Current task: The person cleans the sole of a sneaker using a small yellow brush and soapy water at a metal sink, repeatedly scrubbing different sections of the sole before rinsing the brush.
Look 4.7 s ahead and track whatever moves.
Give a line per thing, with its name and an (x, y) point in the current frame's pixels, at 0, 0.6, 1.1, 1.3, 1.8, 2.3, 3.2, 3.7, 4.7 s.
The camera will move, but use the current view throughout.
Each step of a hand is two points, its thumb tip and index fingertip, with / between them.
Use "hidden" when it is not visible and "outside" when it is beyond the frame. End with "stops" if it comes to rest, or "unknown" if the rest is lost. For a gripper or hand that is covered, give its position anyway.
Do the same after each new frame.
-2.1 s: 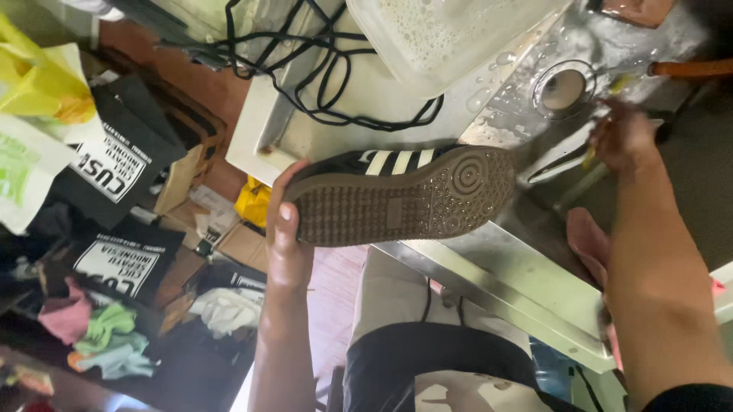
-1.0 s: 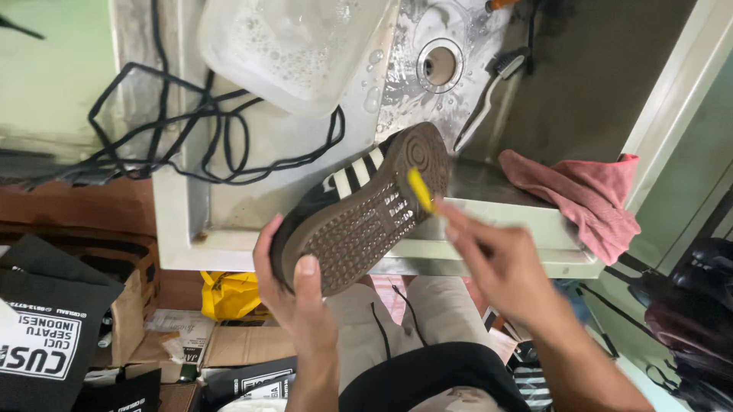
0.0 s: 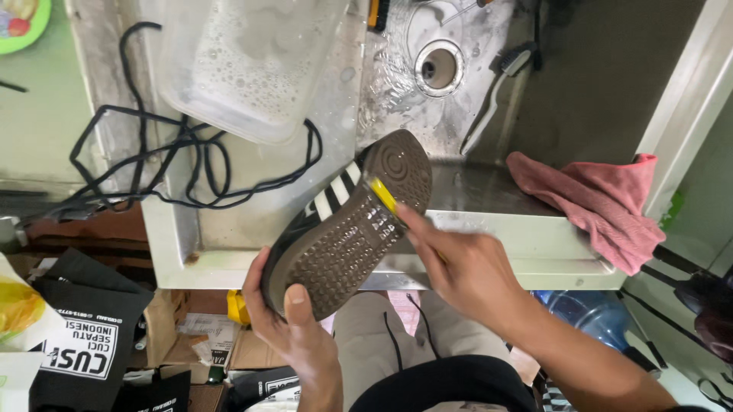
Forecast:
black sneaker with white stripes and brown sole: (348, 225) (349, 226) (350, 228) (351, 227) (350, 226) (353, 225) (354, 223) (352, 221) (361, 218)
small yellow brush: (393, 205) (402, 222) (385, 204) (407, 242) (381, 202) (395, 234) (404, 250) (372, 214) (403, 254)
left hand: (293, 287)/(264, 256) (300, 279)/(269, 250) (296, 278)/(269, 248) (300, 280)/(271, 250) (303, 279)/(271, 250) (301, 280)/(273, 249) (307, 275)/(277, 245) (304, 273)/(275, 245) (308, 277)/(277, 246)
right hand: (423, 242)/(403, 208) (431, 258)/(412, 224) (412, 239)/(394, 205) (434, 279)/(417, 241) (410, 237)/(390, 204) (424, 275)/(406, 235) (432, 292)/(416, 252) (401, 252)/(381, 217) (432, 292)/(414, 255)

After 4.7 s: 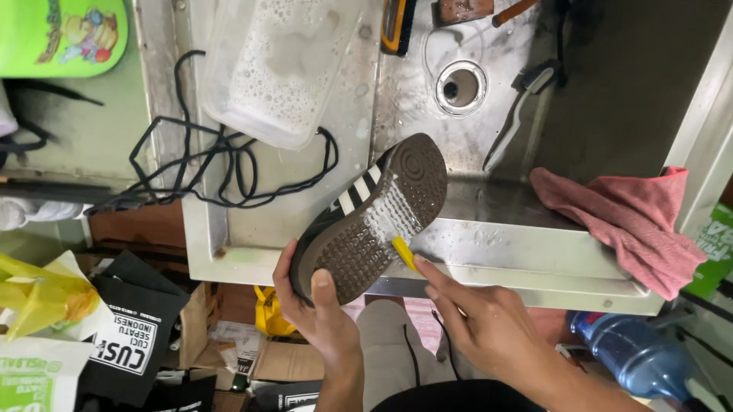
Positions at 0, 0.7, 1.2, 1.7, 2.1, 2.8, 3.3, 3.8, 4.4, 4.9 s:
small yellow brush: (410, 259) (400, 242) (417, 273) (395, 242) (389, 248) (406, 281) (388, 251) (370, 227) (405, 284) (379, 232)
left hand: (317, 271)/(293, 244) (338, 268)/(302, 246) (340, 265)/(307, 242) (341, 264)/(304, 244) (338, 265)/(303, 245) (332, 271)/(305, 245) (339, 268)/(309, 244) (336, 266)/(306, 245) (335, 264)/(306, 241) (352, 270)/(315, 243)
right hand: (437, 297)/(420, 260) (423, 284)/(408, 242) (441, 315)/(429, 275) (421, 279)/(403, 242) (419, 287)/(398, 246) (437, 323)/(418, 282) (418, 291)/(399, 250) (407, 267)/(380, 230) (436, 327)/(415, 284) (408, 274)/(390, 236)

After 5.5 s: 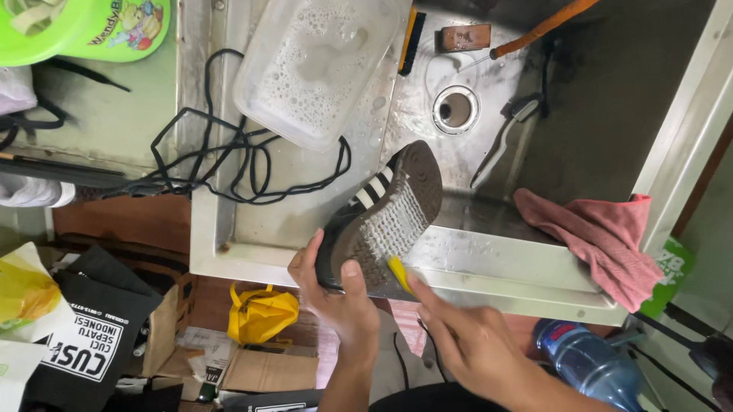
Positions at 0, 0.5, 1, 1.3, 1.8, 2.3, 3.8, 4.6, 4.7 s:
black sneaker with white stripes and brown sole: (380, 219) (379, 213) (374, 222) (369, 229) (377, 226) (383, 225) (371, 205) stops
small yellow brush: (403, 277) (398, 248) (480, 110) (479, 75) (459, 143) (349, 53) (354, 234) (365, 251) (379, 298)
left hand: (347, 262)/(319, 235) (352, 261)/(320, 233) (289, 263)/(310, 232) (275, 259)/(292, 236) (301, 261)/(323, 266) (326, 236)/(336, 231) (307, 184)/(317, 210) (304, 184)/(307, 207) (304, 182)/(307, 206)
right hand: (430, 318)/(415, 276) (424, 286)/(410, 246) (483, 117)/(483, 116) (486, 63)/(473, 67) (461, 143)/(464, 148) (364, 89)/(367, 90) (369, 279)/(363, 235) (376, 299)/(368, 252) (398, 349)/(389, 303)

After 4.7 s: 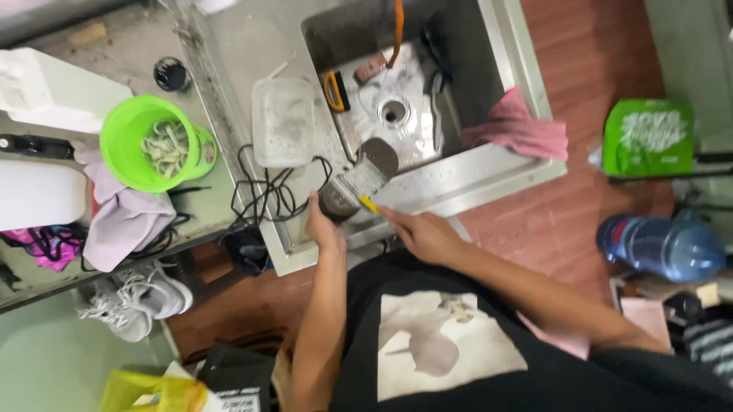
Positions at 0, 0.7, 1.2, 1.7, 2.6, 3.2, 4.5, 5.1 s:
small yellow brush: (373, 207) (351, 185) (371, 203) (359, 194) (341, 182) (363, 204) (342, 180) (356, 197)
right hand: (395, 226)/(383, 210) (368, 202)/(356, 188) (393, 219)/(380, 206) (373, 211)/(363, 195) (359, 198)/(346, 181) (385, 227)/(372, 211) (363, 200)/(350, 181) (378, 217)/(363, 195)

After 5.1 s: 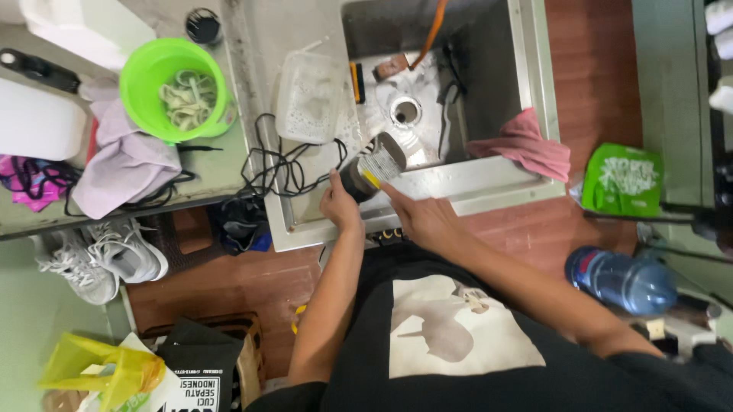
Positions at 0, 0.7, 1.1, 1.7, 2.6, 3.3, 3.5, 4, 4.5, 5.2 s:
black sneaker with white stripes and brown sole: (372, 167) (371, 170) (372, 174) (368, 168) (366, 169) (362, 170) (362, 171) (353, 176) stops
small yellow brush: (376, 182) (387, 193) (391, 191) (391, 159) (403, 171) (397, 157) (398, 151) (397, 139) (406, 160) (389, 141)
left hand: (334, 177)/(346, 189) (330, 174)/(340, 185) (328, 178)/(340, 190) (323, 166)/(332, 186) (319, 168)/(327, 189) (320, 172)/(327, 187) (322, 172)/(324, 190) (314, 178)/(317, 195) (314, 179)/(322, 191) (317, 175)/(326, 194)
right hand: (396, 205)/(382, 182) (406, 214)/(395, 196) (408, 214)/(398, 201) (404, 177)/(393, 164) (421, 187)/(410, 176) (416, 171)/(401, 162) (415, 164)/(401, 151) (413, 151)/(398, 145) (424, 174)/(411, 168) (401, 156)/(393, 151)

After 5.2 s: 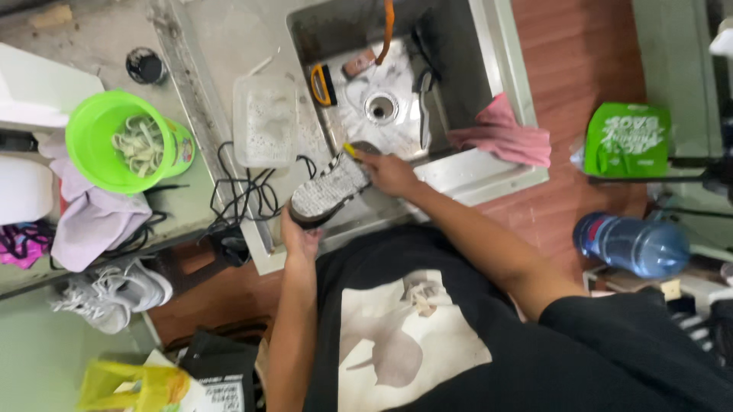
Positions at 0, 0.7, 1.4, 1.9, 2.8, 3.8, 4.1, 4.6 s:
small yellow brush: (353, 152) (373, 178) (368, 164) (358, 149) (348, 146) (349, 146) (359, 162) (350, 143)
right hand: (367, 167)/(359, 162) (383, 187)/(378, 187) (374, 173)/(373, 170) (364, 160)/(357, 152) (360, 166)/(362, 167) (355, 159)/(359, 159) (367, 175)/(368, 177) (359, 156)/(350, 151)

